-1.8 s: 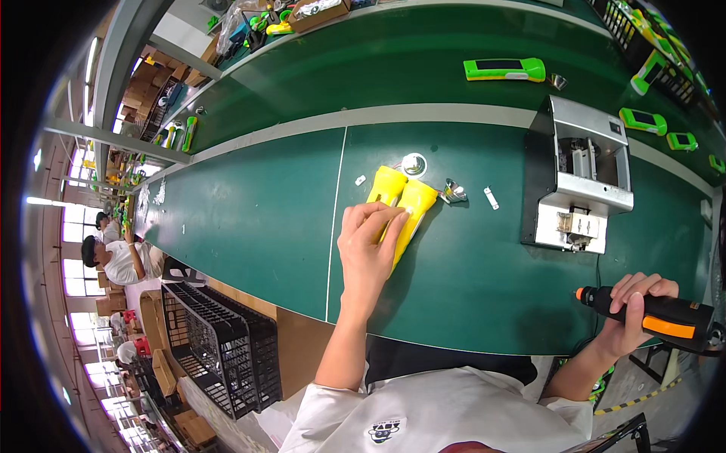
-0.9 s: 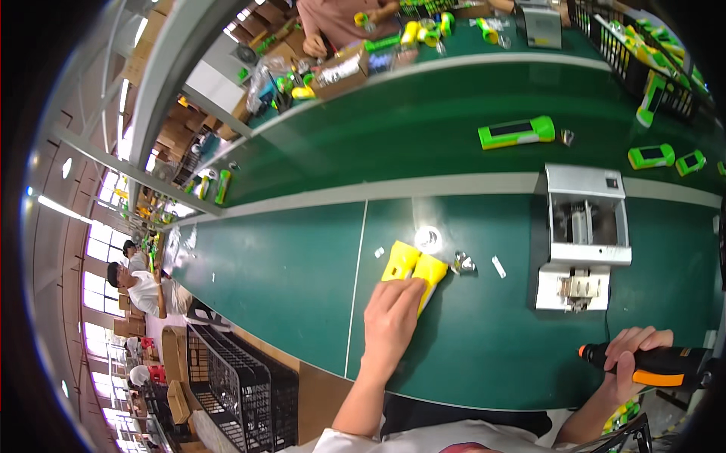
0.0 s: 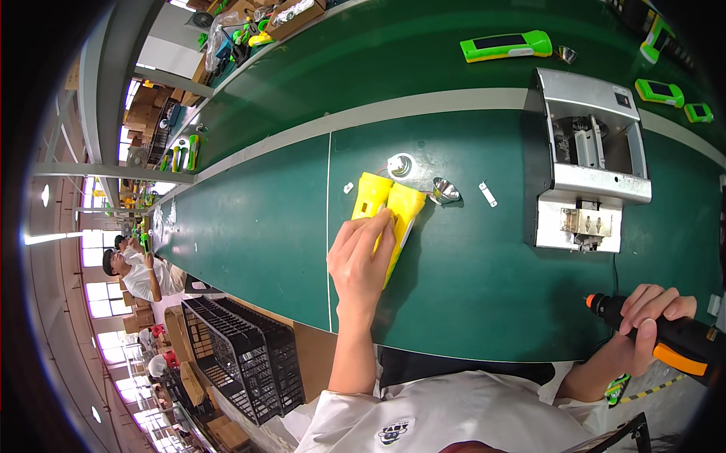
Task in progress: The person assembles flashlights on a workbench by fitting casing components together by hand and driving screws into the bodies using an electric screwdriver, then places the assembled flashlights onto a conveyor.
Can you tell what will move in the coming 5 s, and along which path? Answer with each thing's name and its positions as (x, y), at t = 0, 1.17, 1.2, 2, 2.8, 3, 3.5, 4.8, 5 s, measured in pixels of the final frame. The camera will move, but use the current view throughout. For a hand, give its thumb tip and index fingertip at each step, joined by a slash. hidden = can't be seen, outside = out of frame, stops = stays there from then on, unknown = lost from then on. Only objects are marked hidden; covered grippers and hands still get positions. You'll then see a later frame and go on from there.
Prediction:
left hand: (388, 224)/(384, 212) (391, 241)/(392, 218) (391, 241)/(392, 219) (384, 231)/(382, 219) (383, 230)/(388, 222) (386, 236)/(393, 224) (389, 244)/(396, 225) (403, 238)/(397, 211) (404, 245)/(391, 214)
right hand: (645, 319)/(669, 312) (634, 348)/(666, 326) (634, 347)/(666, 326) (636, 348)/(666, 326) (638, 349)/(664, 327) (637, 350)/(665, 325) (636, 350)/(663, 326) (644, 314)/(670, 311) (639, 307)/(666, 304)

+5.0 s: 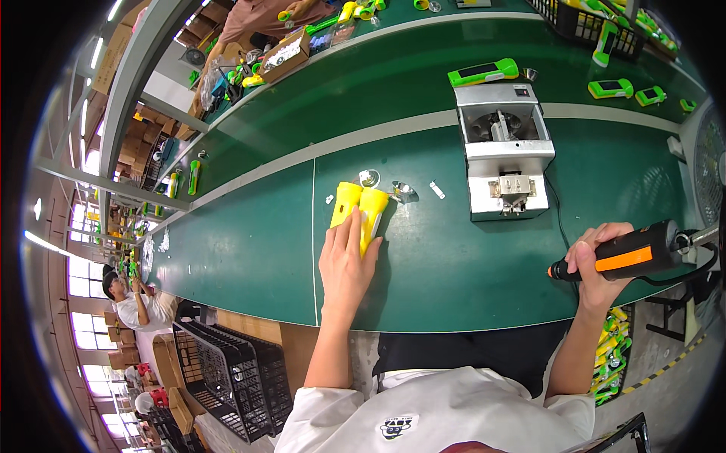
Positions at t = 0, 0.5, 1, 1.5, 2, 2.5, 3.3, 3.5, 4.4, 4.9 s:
black and orange electric screwdriver: (622, 256) (623, 249) (619, 253) (624, 249) (612, 228) (617, 228) (615, 201) (606, 196) (571, 156) (524, 184)
yellow and green solar flashlight: (369, 221) (372, 240) (431, 276) (443, 279) (443, 283) (488, 299) (490, 268) (483, 253) (515, 249) (504, 249)
left hand: (375, 240)/(363, 214) (373, 259)/(358, 232) (422, 293)/(443, 272) (428, 296)/(447, 273) (427, 296)/(445, 280) (463, 309)/(486, 285) (473, 281)/(480, 254) (463, 273)/(465, 243) (484, 269)/(480, 226) (484, 271)/(477, 226)
right hand: (578, 244)/(603, 234) (624, 264)/(617, 222) (611, 255)/(615, 227) (614, 261)/(615, 227) (606, 218)/(609, 187) (613, 246)/(620, 179) (612, 186)/(610, 147) (595, 184)/(597, 148) (550, 151)/(533, 125) (505, 193)/(500, 165)

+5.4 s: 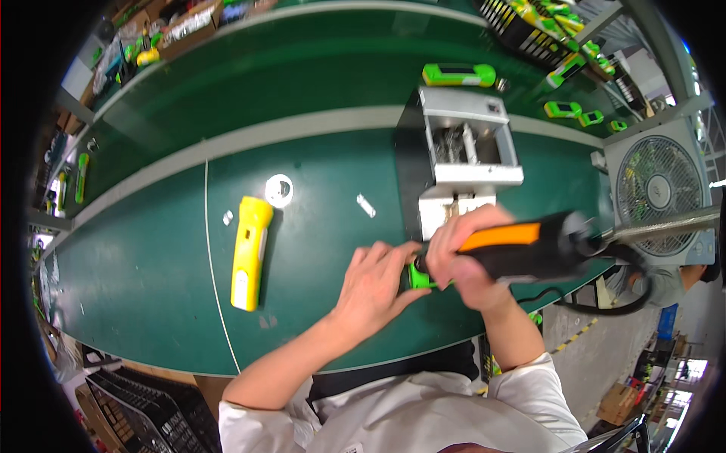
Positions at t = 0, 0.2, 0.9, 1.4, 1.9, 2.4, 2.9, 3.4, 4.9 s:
black and orange electric screwdriver: (510, 250) (490, 256) (493, 283) (599, 250) (589, 252) (574, 227) (542, 269) (505, 295) (586, 254)
yellow and green solar flashlight: (437, 275) (442, 279) (452, 277) (460, 275) (459, 276) (458, 259) (451, 257) stops
left hand: (422, 291)/(418, 248) (424, 292)/(419, 249) (421, 287)/(421, 249) (419, 295)/(424, 267) (416, 297)/(421, 271) (424, 282)/(423, 257) (421, 280)/(424, 255) (422, 283)/(425, 255) (405, 283)/(406, 255)
right hand: (437, 265)/(449, 238) (425, 264)/(438, 245) (430, 272)/(442, 257) (592, 241)/(603, 220) (540, 239)/(565, 217) (551, 226)/(556, 194) (497, 269)/(512, 240) (440, 291)/(463, 277) (553, 237)/(574, 210)

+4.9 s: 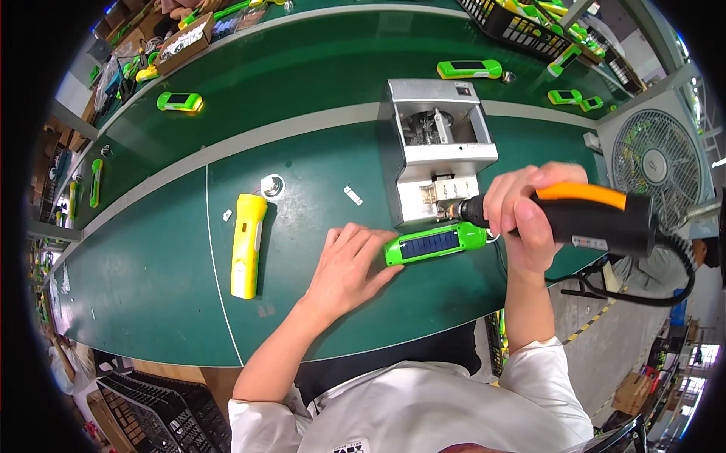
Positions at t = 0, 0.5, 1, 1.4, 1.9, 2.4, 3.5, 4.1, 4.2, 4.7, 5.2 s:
black and orange electric screwdriver: (561, 216) (537, 136) (546, 177) (531, 182) (519, 198) (561, 231) (549, 168) (537, 213) (537, 221) (492, 237) (495, 223)
yellow and green solar flashlight: (434, 243) (411, 247) (418, 251) stops
left hand: (395, 268)/(392, 239) (393, 275)/(391, 234) (409, 270)/(414, 242) (408, 270)/(413, 242) (408, 271)/(413, 243) (412, 270)/(414, 244) (421, 265)/(425, 245) (421, 264)/(424, 243) (423, 262)/(426, 242) (420, 270)/(421, 252) (419, 267)/(423, 247)
right hand: (522, 201)/(542, 172) (503, 142)/(491, 119) (499, 188)/(498, 157) (483, 200)/(479, 171) (459, 221)/(462, 200) (512, 243)/(525, 209) (512, 176)/(504, 149) (495, 228)/(497, 197) (490, 239)/(492, 206) (447, 252)/(456, 233) (453, 235)/(463, 215)

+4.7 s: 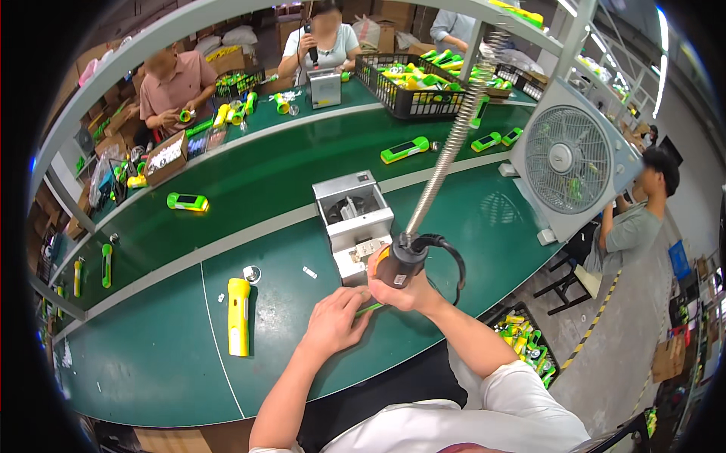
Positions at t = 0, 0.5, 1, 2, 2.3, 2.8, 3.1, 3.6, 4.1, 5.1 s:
black and orange electric screwdriver: (399, 266) (394, 254) (490, 268) (478, 266) (476, 260) (468, 265) (468, 267) (468, 267) (467, 266) (467, 241)
yellow and green solar flashlight: (369, 304) (369, 299) (259, 260) (292, 173) stops
yellow and green solar flashlight: (187, 203) (187, 203) (187, 203) (193, 206) (198, 218) (219, 286) (253, 304) (312, 330) (336, 345) (352, 325)
left hand: (370, 314)/(365, 300) (369, 313)/(367, 296) (267, 278)/(260, 240) (200, 210)/(209, 192) (198, 223)/(207, 199) (223, 288)/(229, 256) (268, 307)/(270, 255) (320, 335)/(330, 283) (338, 361)/(350, 299) (362, 339)/(363, 298)
right hand: (370, 285)/(373, 271) (368, 271)/(369, 255) (468, 278)/(468, 259) (457, 275)/(465, 262) (454, 267)/(460, 253) (449, 274)/(451, 255) (449, 277)/(448, 259) (447, 274)/(447, 256) (443, 277)/(444, 258) (444, 241)/(448, 216)

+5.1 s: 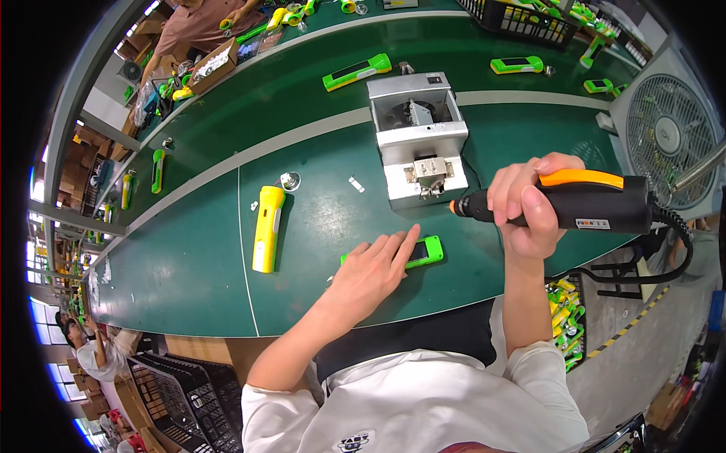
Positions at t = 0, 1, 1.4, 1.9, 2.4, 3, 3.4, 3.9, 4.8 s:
black and orange electric screwdriver: (561, 204) (462, 83) (499, 144) (495, 158) (408, 162) (403, 155) (389, 152) (554, 169) (479, 102)
yellow and green solar flashlight: (395, 257) (386, 249) (392, 249) (390, 250) (376, 254) (394, 245) (379, 245) (371, 244) (382, 238)
left hand: (402, 276)/(413, 229) (419, 258)/(421, 234) (426, 256)/(425, 233) (425, 256)/(424, 232) (410, 254)/(400, 240) (415, 252)/(409, 231) (400, 248)/(396, 227) (404, 250)/(406, 224) (417, 243)/(418, 216)
right hand: (530, 192)/(544, 159) (424, 100)/(417, 85) (457, 155)/(457, 132) (453, 172)/(456, 151) (395, 201)/(401, 175) (407, 204)/(419, 194) (394, 203)/(408, 184) (520, 158)/(537, 125) (438, 127)/(431, 107)

